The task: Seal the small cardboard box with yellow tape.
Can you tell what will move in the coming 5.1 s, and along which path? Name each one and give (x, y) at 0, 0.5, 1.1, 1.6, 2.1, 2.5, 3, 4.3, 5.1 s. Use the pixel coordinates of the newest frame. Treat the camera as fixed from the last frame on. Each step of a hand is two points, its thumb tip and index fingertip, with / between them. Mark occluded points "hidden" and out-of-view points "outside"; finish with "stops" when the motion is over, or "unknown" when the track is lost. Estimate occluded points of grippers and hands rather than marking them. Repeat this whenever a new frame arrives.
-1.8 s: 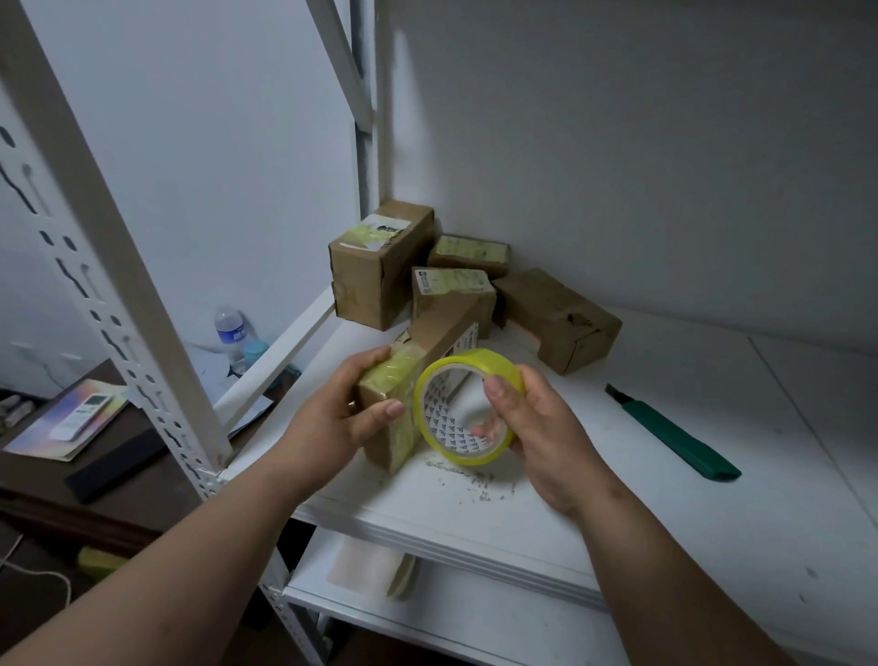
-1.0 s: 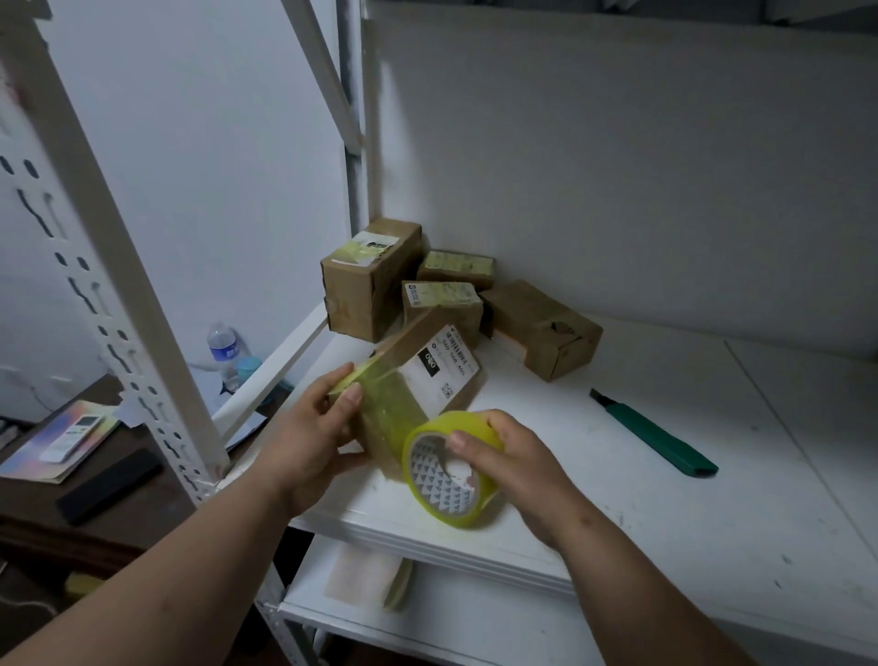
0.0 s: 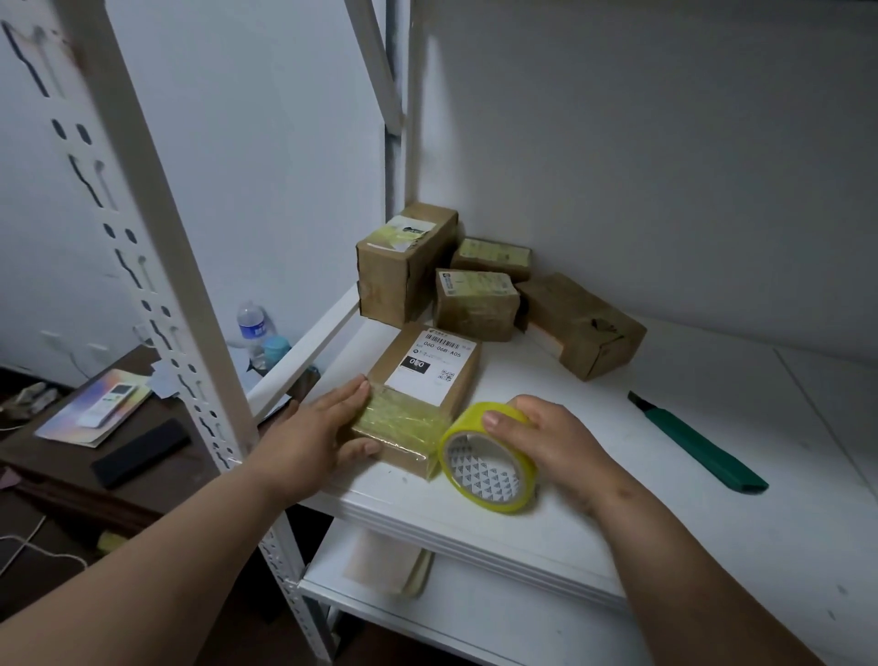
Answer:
yellow tape roll: (488, 459) (485, 462) (499, 442) (476, 355) (502, 399) (516, 415) (515, 461) (434, 409) (550, 466)
flat cardboard box with white label: (417, 397) (429, 391) (437, 388) (469, 393) (456, 378) (483, 381) (465, 387) (427, 383) (445, 394)
left hand: (383, 440)/(371, 377) (431, 475)/(416, 384) (456, 450)/(444, 387) (456, 402)/(460, 382) (441, 414)/(419, 347) (450, 426)/(455, 357) (441, 416)/(434, 351) (414, 463)/(392, 386) (458, 466)/(440, 381)
right hand: (485, 409)/(511, 437) (467, 418)/(489, 439) (517, 422)/(510, 427) (514, 326)/(482, 349) (545, 340)/(507, 375) (562, 361)/(518, 380) (527, 389)/(536, 443) (451, 365)/(449, 398) (513, 411)/(548, 434)

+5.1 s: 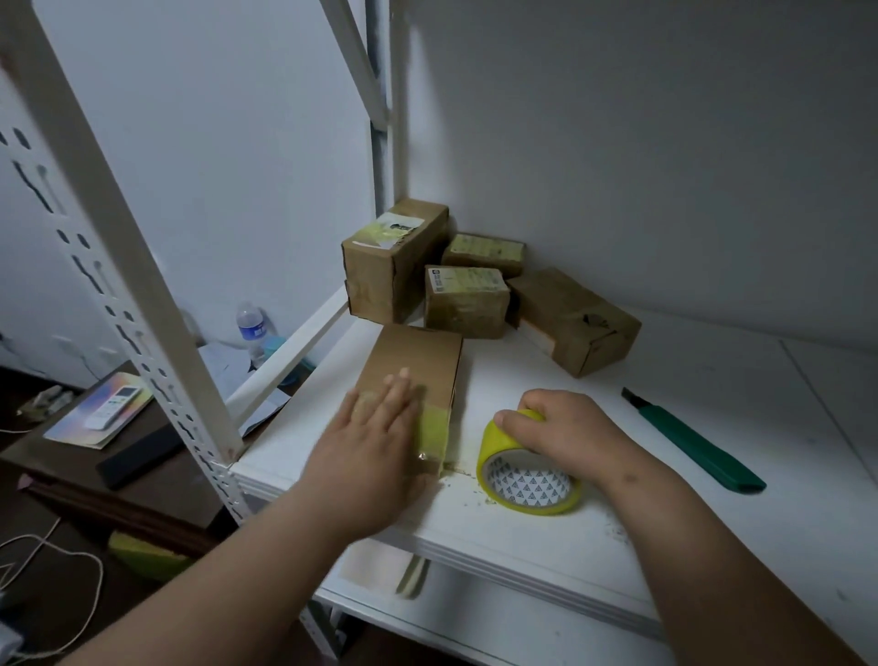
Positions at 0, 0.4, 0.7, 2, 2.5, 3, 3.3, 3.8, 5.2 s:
yellow tape roll: (528, 467) (526, 467) (526, 467) (511, 478) (506, 501) (447, 458) (448, 462) (441, 474) (430, 464)
flat cardboard box with white label: (409, 395) (406, 395) (406, 390) (460, 379) (473, 393) (497, 370) stops
green utility knife: (694, 442) (694, 442) (694, 442) (694, 442) (694, 442) (694, 442) (694, 442) (694, 442) (630, 392)
left hand: (437, 467)/(421, 380) (457, 481)/(444, 394) (405, 462)/(397, 383) (447, 435)/(455, 391) (435, 472)/(452, 418) (428, 416)/(452, 373) (421, 411)/(448, 370) (388, 402)/(401, 361) (436, 398)/(432, 423)
right hand: (494, 410)/(530, 434) (499, 381)/(496, 351) (406, 475)/(414, 398) (511, 464)/(511, 471) (526, 484)/(510, 481) (449, 460)/(446, 445) (449, 449)/(440, 448) (445, 442)/(435, 461) (636, 420)/(632, 386)

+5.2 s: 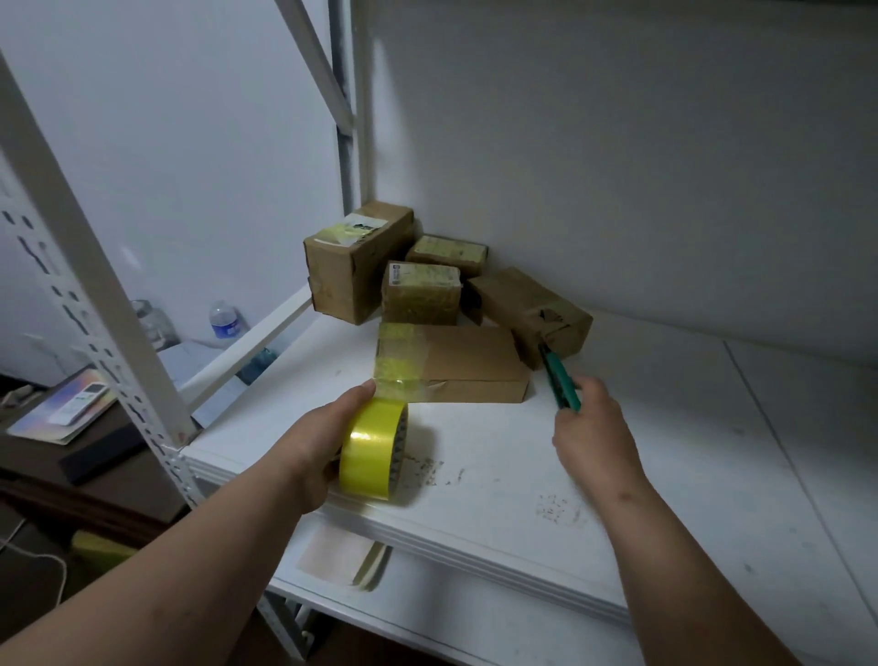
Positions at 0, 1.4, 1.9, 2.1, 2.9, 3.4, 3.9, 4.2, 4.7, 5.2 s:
yellow tape roll: (373, 448) (376, 456) (377, 457) (378, 457) (377, 462) (362, 470) (363, 474) (364, 475) (359, 484) (354, 485)
green utility knife: (561, 380) (405, 388) (421, 385) (420, 391) (422, 397) (467, 420) (494, 440) (508, 458) stops
left hand: (378, 384)/(378, 409) (380, 394)/(389, 416) (378, 395)/(385, 418) (377, 393)/(387, 416) (376, 402)/(386, 421) (358, 415)/(371, 427) (359, 423)/(376, 432) (357, 423)/(376, 433) (356, 430)/(373, 440) (348, 433)/(369, 441)
right hand: (566, 406)/(565, 376) (438, 387)/(421, 391) (454, 387)/(430, 385) (452, 392)/(427, 393) (453, 399)/(426, 403) (493, 420)/(471, 412) (521, 444)/(502, 430) (483, 429)/(464, 397) (434, 443)/(382, 384) (413, 408)/(400, 404)

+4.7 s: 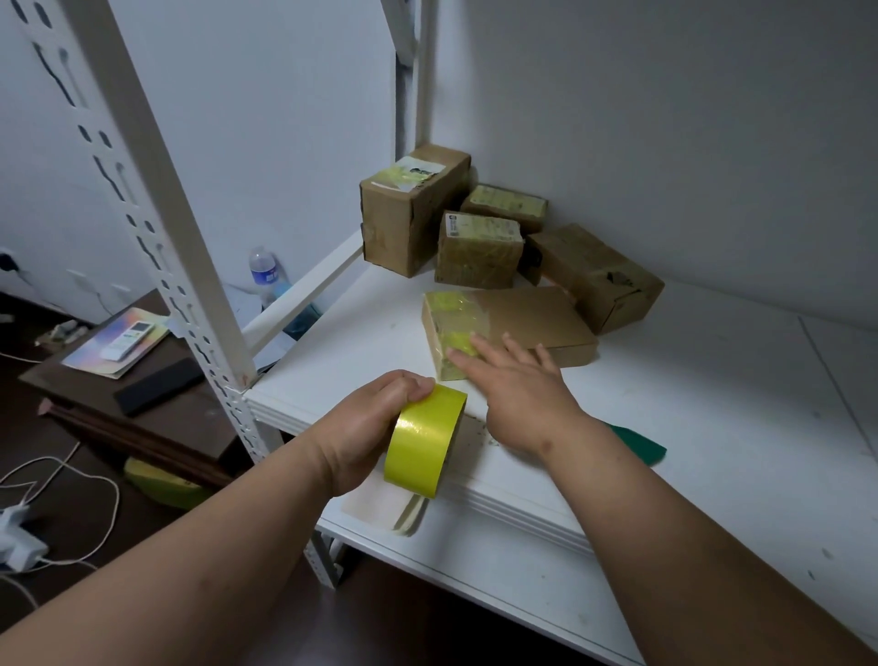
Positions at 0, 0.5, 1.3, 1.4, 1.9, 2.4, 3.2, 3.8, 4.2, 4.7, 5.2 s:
yellow tape roll: (425, 439) (422, 441) (436, 447) (435, 447) (442, 444) (437, 440) (334, 401) (297, 371) stops
left hand: (434, 386)/(439, 397) (427, 389)/(437, 398) (449, 404)/(450, 399) (448, 406)/(451, 397) (462, 408)/(468, 381) (454, 402)/(463, 385) (366, 394)/(367, 323) (454, 330)/(463, 308) (482, 354)/(459, 331) (461, 376)/(457, 329) (438, 379)/(446, 303)
right hand: (499, 404)/(447, 341) (485, 368)/(471, 362) (460, 372)/(466, 352) (463, 364)/(468, 350) (481, 353)/(469, 350) (450, 372)/(447, 361) (376, 358)/(376, 365) (509, 342)/(499, 318) (508, 347)/(498, 324) (504, 349)/(498, 325) (552, 333)/(580, 313)

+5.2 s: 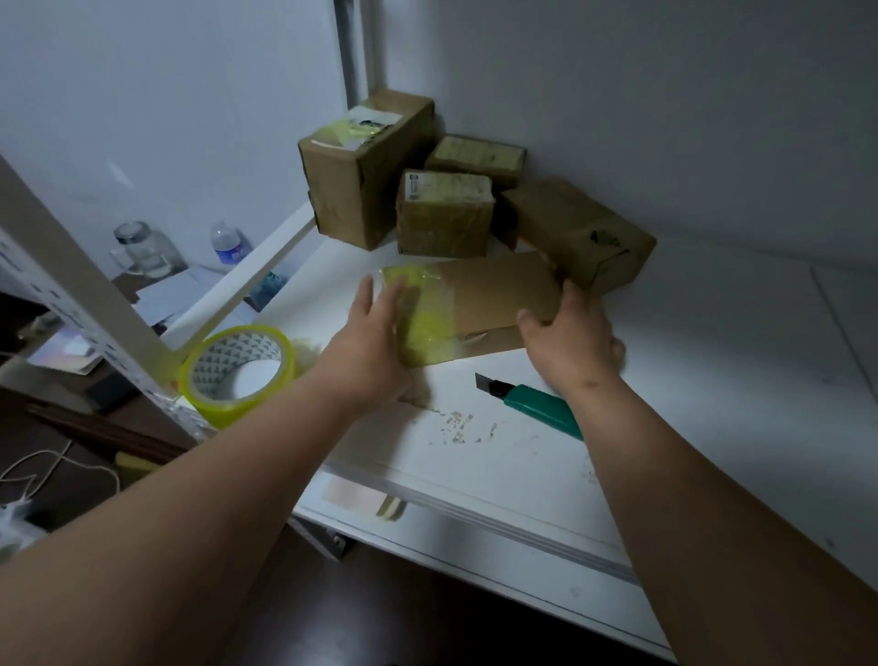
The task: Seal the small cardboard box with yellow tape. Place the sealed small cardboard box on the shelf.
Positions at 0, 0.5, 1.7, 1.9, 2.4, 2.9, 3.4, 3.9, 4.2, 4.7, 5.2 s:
flat cardboard box with white label: (469, 306) (539, 289) outside outside outside outside outside hidden hidden hidden hidden
left hand: (398, 368)/(404, 280) (472, 278)/(445, 236) outside outside outside outside outside outside/(838, 403) (584, 407)/(562, 376) (365, 310)/(364, 290) (336, 238)/(338, 217)
right hand: (526, 307)/(559, 281) (610, 299)/(639, 281) outside outside outside outside outside outside (714, 452)/(692, 449) (459, 344)/(443, 339) (413, 234)/(430, 200)

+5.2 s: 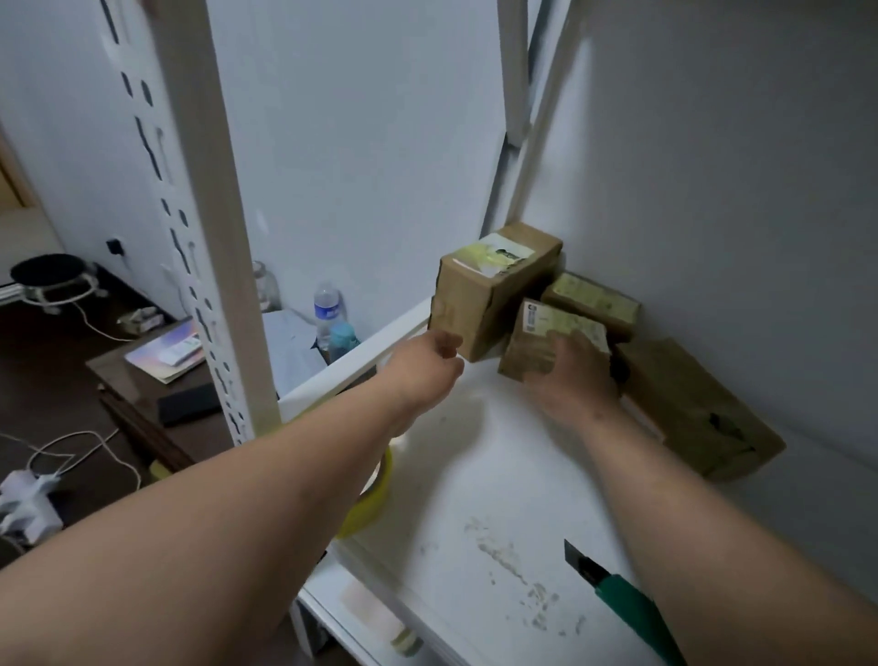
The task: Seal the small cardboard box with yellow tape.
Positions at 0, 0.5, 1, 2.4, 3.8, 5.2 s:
yellow tape roll: (365, 488) (365, 488) (365, 488) (365, 488) (365, 488) (336, 488)
small worn cardboard box with old tape: (553, 343) (547, 370) (563, 391) (484, 519) (528, 553) (506, 576)
left hand: (459, 358)/(462, 335) (497, 350)/(517, 337) (481, 397)/(497, 381) (479, 502)/(469, 479) (492, 545)/(504, 407) (293, 426)/(326, 410)
right hand: (525, 366)/(546, 336) (563, 359)/(593, 345) (529, 405)/(588, 398) (589, 551)/(589, 505) (588, 523)/(617, 495) (325, 501)/(341, 525)

